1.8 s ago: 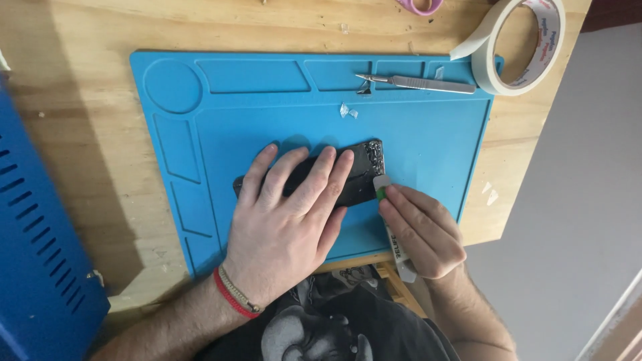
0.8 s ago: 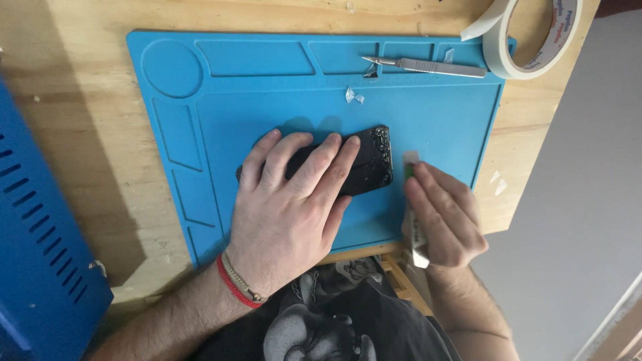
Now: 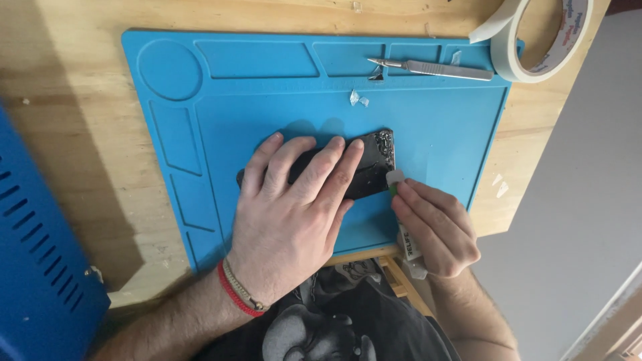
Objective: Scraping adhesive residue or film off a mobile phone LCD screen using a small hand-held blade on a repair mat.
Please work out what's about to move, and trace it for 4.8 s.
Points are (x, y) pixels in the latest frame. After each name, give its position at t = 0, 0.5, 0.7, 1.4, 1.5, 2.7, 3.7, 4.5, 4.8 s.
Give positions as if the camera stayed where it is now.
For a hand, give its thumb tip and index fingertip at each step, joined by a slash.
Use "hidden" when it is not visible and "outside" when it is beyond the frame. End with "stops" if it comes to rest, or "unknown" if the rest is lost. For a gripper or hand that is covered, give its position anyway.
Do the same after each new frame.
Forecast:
green and white metal pry blade: (405, 225) (401, 224) (398, 218) (421, 210) (425, 215) (394, 199) (498, 184) (403, 184) (406, 202)
right hand: (396, 205)/(394, 199) (392, 210)/(390, 200) (393, 204)/(385, 191) (415, 191)/(412, 181) (421, 193)/(417, 189) (386, 178)/(382, 169) (479, 155)/(478, 152) (394, 163)/(391, 156) (397, 182)/(392, 178)

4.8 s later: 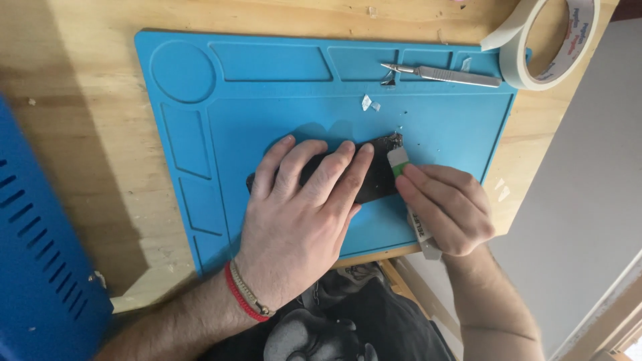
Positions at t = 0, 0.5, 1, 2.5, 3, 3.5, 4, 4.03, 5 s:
green and white metal pry blade: (414, 205) (440, 200) (411, 195) (444, 181) (432, 177) (447, 164) (431, 168) (430, 167) (441, 178)
right hand: (406, 184)/(400, 180) (437, 173)/(430, 175) (402, 175)/(395, 167) (442, 195)/(440, 138) (415, 164)/(406, 162) (421, 147)/(419, 140) (410, 154)/(404, 149) (411, 151)/(404, 145) (411, 200)/(427, 146)

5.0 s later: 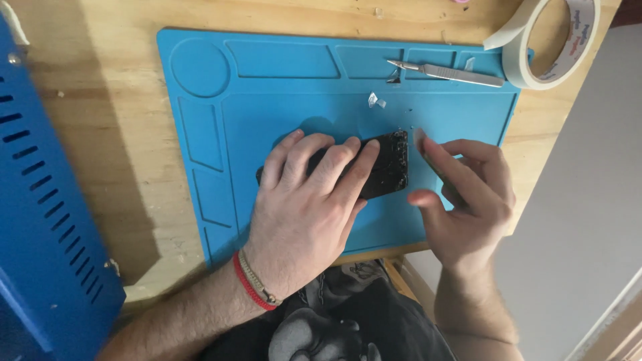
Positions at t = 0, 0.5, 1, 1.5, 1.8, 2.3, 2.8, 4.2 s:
black phone LCD screen: (334, 171) (340, 169) (352, 166) (349, 162) (348, 165) (339, 178) stops
green and white metal pry blade: (443, 174) (506, 277) (577, 308) (594, 304) (576, 307) (426, 232) (423, 204) (523, 296)
left hand: (361, 194)/(373, 146) (370, 198)/(378, 144) (378, 188)/(382, 138) (380, 187)/(372, 147) (379, 200)/(365, 151) (363, 188)/(355, 156) (355, 187)/(338, 170) (539, 310)/(518, 284)
right hand: (414, 195)/(430, 144) (521, 204)/(514, 285) (561, 250)/(570, 308) (574, 244)/(614, 318) (563, 233)/(583, 309) (456, 274)/(404, 246) (425, 206)/(391, 191) (448, 245)/(539, 271)

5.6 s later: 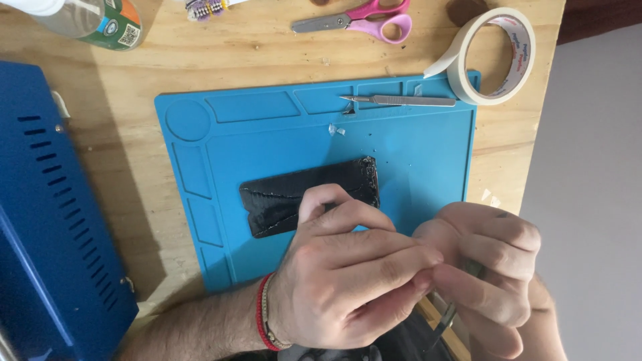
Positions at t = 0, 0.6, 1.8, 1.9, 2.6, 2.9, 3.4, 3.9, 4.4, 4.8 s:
black phone LCD screen: (308, 196) (308, 196) (310, 197) (311, 198) (329, 198) (325, 193) (183, 157) (241, 147) (276, 149) (279, 148)
green and white metal pry blade: (456, 299) (458, 291) (429, 121) (423, 117) stops
left hand: (430, 268)/(434, 259) (407, 269)/(416, 263) (332, 222)/(315, 172) (332, 222)/(318, 173) (352, 261)/(352, 233) (358, 305)/(350, 222) (140, 186)/(272, 102) (151, 117)/(311, 104) (201, 135)/(338, 133) (201, 118)/(336, 115)
right hand: (448, 257)/(465, 301) (417, 206)/(478, 269) (434, 136)/(418, 137) (426, 151)/(412, 129) (366, 213)/(379, 167) (381, 207)/(377, 171) (403, 150)/(395, 167) (386, 161)/(382, 159) (425, 202)/(430, 204) (424, 188)/(423, 196)

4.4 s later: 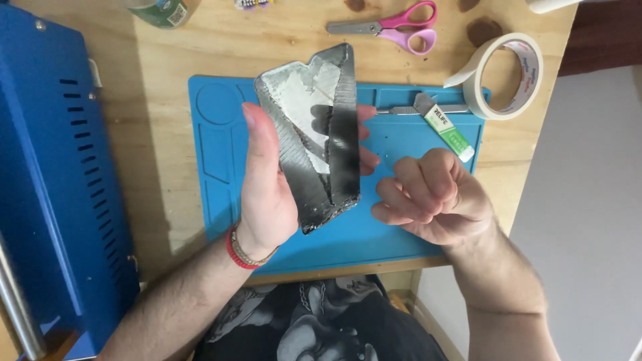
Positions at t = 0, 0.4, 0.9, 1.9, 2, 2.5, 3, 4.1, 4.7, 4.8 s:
black phone LCD screen: (317, 138) (317, 138) (315, 140) (303, 139) (303, 139) (303, 142) (299, 140) (308, 135) stops
left hand: (252, 117)/(370, 131) (250, 101)/(368, 114) (231, 87)/(376, 118) (217, 86)/(354, 119) (217, 86)/(355, 120) (214, 91)/(349, 121) (207, 90)/(346, 112) (223, 79)/(360, 112) stops
right hand: (447, 201)/(448, 205) (450, 188)/(442, 197) (419, 200)/(406, 191) (360, 232)/(365, 223) (362, 220)/(359, 219) (376, 208)/(368, 208) (375, 165)/(392, 166) (376, 202)/(373, 208) (362, 208)/(367, 213) (369, 203)/(370, 212)

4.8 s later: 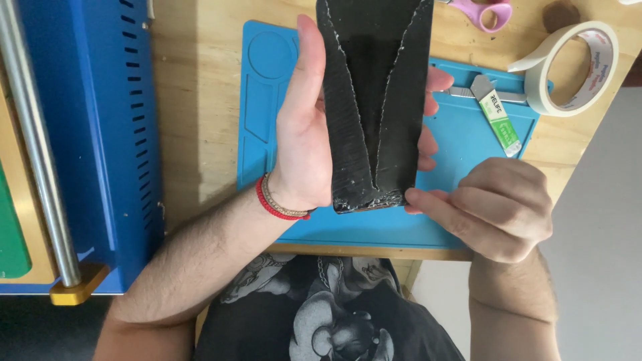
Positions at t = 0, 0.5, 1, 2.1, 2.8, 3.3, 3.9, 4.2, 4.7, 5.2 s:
black phone LCD screen: (374, 101) (373, 102) (368, 101) (423, 132) (372, 97) (370, 101) (397, 124) (428, 164) (430, 178) (423, 173)
left hand: (301, 24)/(445, 80) (297, 24)/(442, 85) (288, 25)/(435, 86) (359, 202)/(452, 123) (295, 109)/(415, 72) (298, 96)/(421, 106) (348, 130)/(340, 81) (382, 98)/(480, 165) (430, 136)/(472, 158) (416, 131)/(473, 132)
right hand: (417, 182)/(419, 191) (409, 187)/(431, 196) (415, 196)/(431, 196) (407, 149)/(413, 154) (436, 143)/(436, 152) (450, 149)/(452, 147) (463, 136)/(458, 136) (530, 161)/(490, 120) (496, 133)/(466, 136) (496, 128)/(477, 105)

